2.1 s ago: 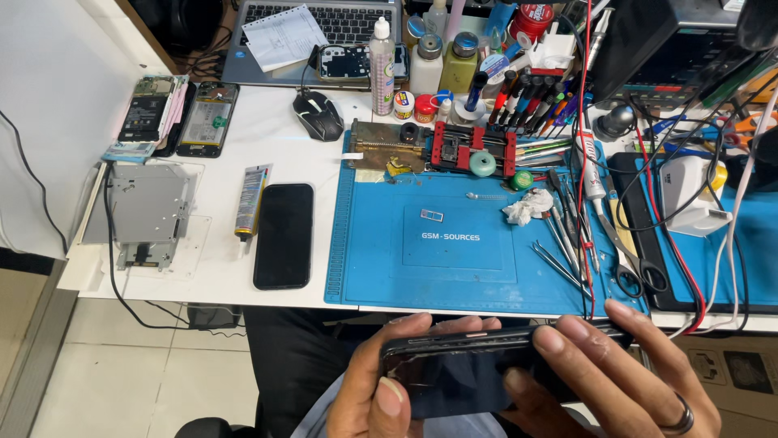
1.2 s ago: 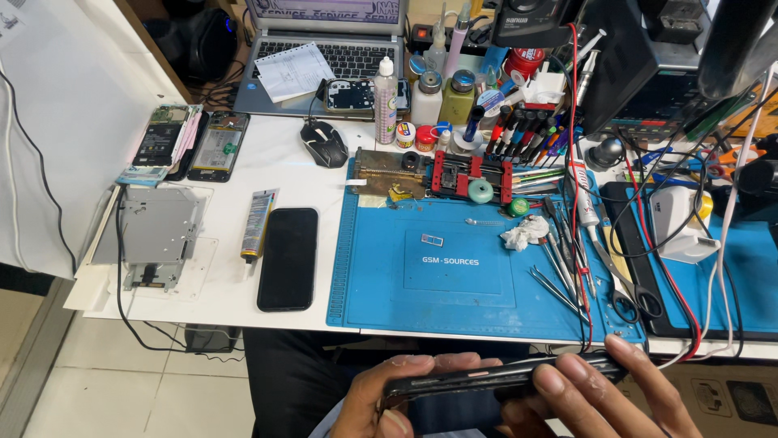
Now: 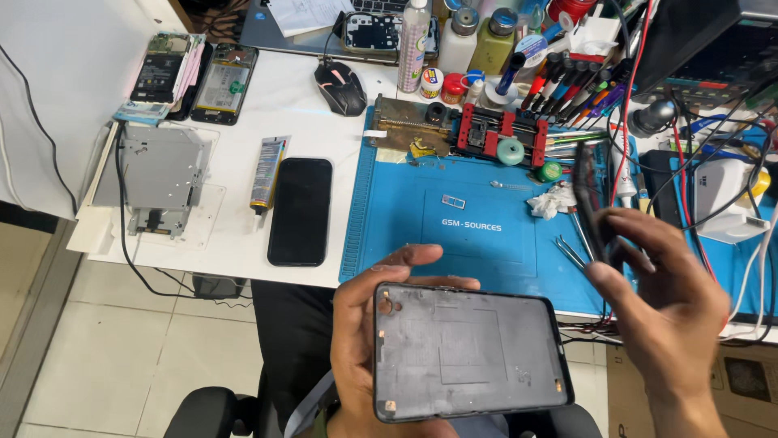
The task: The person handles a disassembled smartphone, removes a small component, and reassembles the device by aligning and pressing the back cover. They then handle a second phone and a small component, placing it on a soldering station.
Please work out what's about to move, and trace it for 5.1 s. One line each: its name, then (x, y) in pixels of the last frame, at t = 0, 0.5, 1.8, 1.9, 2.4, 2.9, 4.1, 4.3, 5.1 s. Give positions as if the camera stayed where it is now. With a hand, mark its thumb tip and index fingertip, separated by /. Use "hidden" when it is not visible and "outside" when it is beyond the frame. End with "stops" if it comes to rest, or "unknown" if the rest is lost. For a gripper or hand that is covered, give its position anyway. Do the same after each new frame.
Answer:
black phone with cracked screen: (596, 213) (489, 252) stops
black phone back cover: (469, 353) (449, 322) (455, 322) (457, 324) (451, 320) (403, 266) (398, 236) stops
tiny thin phone side button: hidden hidden hidden hidden hidden (490, 256) hidden hidden (441, 285)
left hand: outside/(402, 279) (425, 383)/(394, 250) (457, 371)/(431, 253) (460, 372)/(435, 255) (472, 348)/(456, 264) (401, 229)/(420, 234) (447, 298)/(450, 291) stops
right hand: (595, 277)/(616, 234) (487, 288)/(500, 256) (465, 296)/(451, 284) (469, 307)/(450, 286) (460, 300)/(472, 304) (494, 256)/(498, 258) (575, 268)/(577, 253) (595, 255)/(591, 246) unknown

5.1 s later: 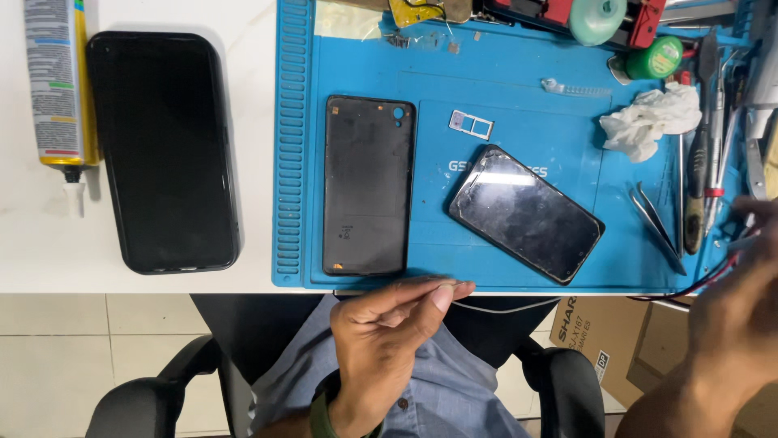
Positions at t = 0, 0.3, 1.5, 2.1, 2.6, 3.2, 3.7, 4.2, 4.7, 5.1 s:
silver-handled precision knife: hidden (486, 311) (466, 295) (461, 293) (469, 295) (467, 293) (464, 291) (466, 290) stops

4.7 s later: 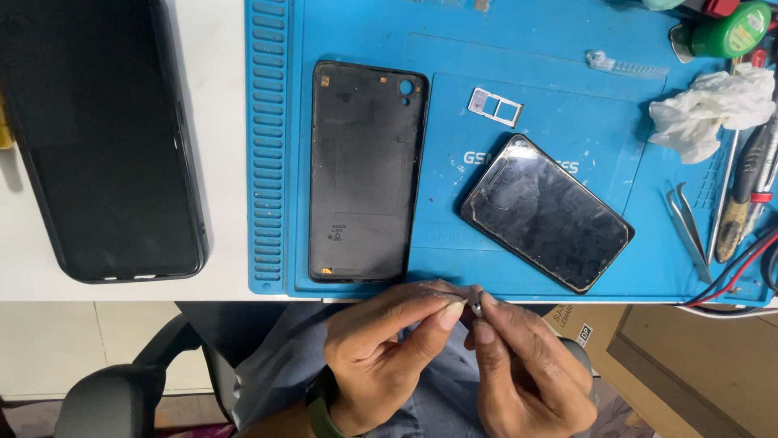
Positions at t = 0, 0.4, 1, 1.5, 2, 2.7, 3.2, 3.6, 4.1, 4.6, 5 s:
right hand: (477, 332)/(493, 307) (480, 334)/(493, 310) (491, 334)/(501, 307) (484, 334)/(495, 311) (482, 336)/(490, 314) (488, 332)/(496, 306) (487, 334)/(499, 317) (479, 334)/(494, 317) (478, 336)/(493, 323) (476, 332)/(490, 324) (473, 332)/(483, 324)

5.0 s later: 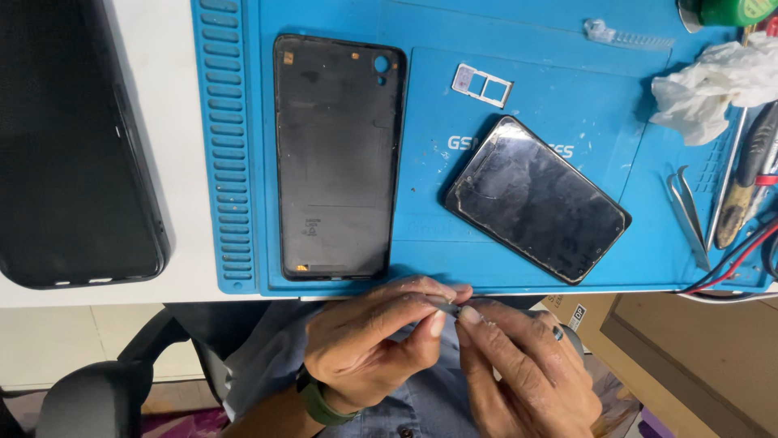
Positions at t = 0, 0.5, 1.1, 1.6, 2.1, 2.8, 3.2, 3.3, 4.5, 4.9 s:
silver-handled precision knife: (455, 310) (449, 309) (483, 306) (469, 316) (461, 312) (457, 307) (463, 310) stops
right hand: (461, 329)/(471, 322) (455, 326)/(467, 320) (491, 329)/(507, 316) (478, 331)/(491, 320) (464, 328)/(480, 317) (461, 327)/(474, 311) (468, 327)/(477, 307) (466, 326)/(475, 310) (472, 328)/(489, 308) (469, 330)/(486, 311)

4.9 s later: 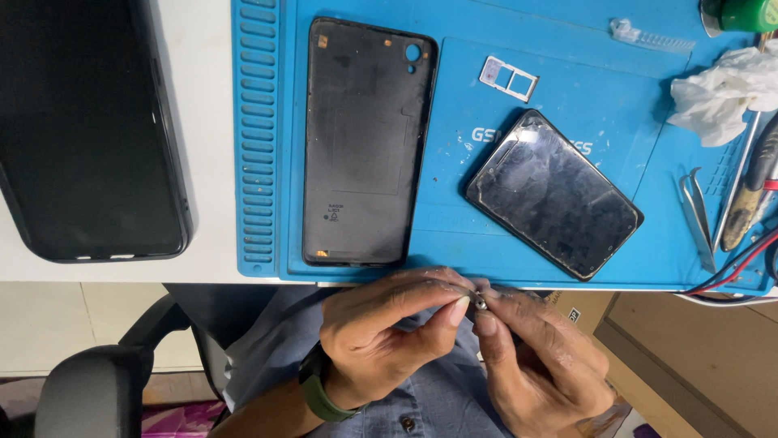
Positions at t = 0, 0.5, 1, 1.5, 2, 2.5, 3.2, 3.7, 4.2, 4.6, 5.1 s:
right hand: (483, 322)/(500, 304) (488, 320)/(502, 302) (486, 321)/(503, 304) (485, 319)/(500, 305) (479, 321)/(501, 306) (468, 314)/(487, 308) (478, 314)/(498, 302) (473, 320)/(493, 306) (470, 317)/(496, 306) stops

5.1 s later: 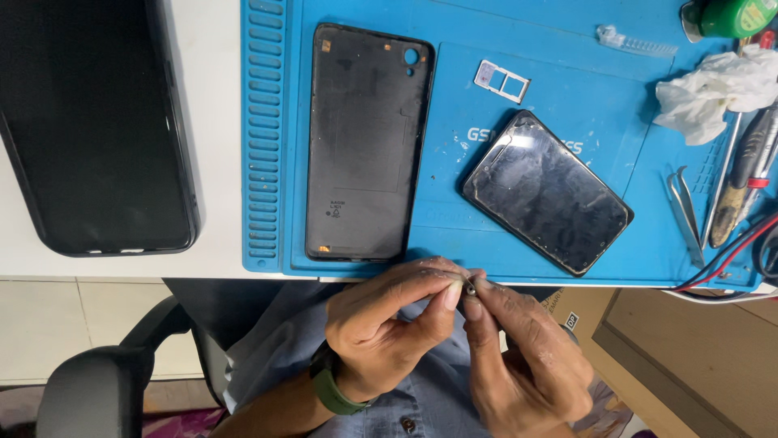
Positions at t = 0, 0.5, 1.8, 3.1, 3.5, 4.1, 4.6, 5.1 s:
tiny thin phone side button: (462, 280) (467, 285) outside outside outside outside outside outside
silver-handled precision knife: (469, 290) (547, 320) outside outside outside outside outside outside
left hand: (453, 295)/(454, 286) (464, 300)/(461, 291) outside outside outside outside outside outside
right hand: (468, 309)/(490, 294) (513, 321)/(523, 287) outside outside outside outside outside outside

